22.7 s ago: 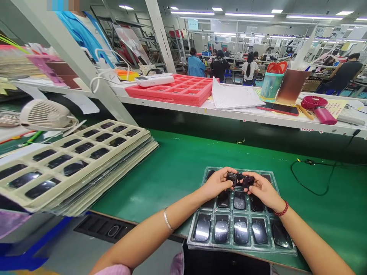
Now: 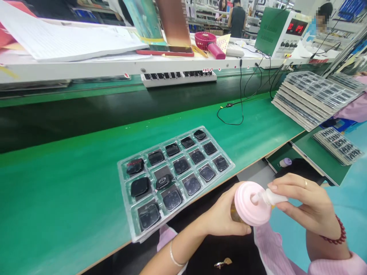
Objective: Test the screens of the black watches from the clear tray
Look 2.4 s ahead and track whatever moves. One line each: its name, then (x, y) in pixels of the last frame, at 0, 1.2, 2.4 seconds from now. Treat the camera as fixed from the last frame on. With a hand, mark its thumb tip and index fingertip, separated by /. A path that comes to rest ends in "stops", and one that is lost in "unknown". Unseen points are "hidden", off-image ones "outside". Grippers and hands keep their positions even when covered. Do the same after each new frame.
drink bottle with pink lid: (249, 205) (250, 205) (244, 196)
small white straw cap: (274, 197) (260, 200) (255, 188)
left hand: (252, 237)/(252, 186) (251, 232)/(253, 187) (247, 213)/(245, 181)
right hand: (277, 203)/(268, 193) (263, 205)/(258, 196) (252, 191)/(257, 191)

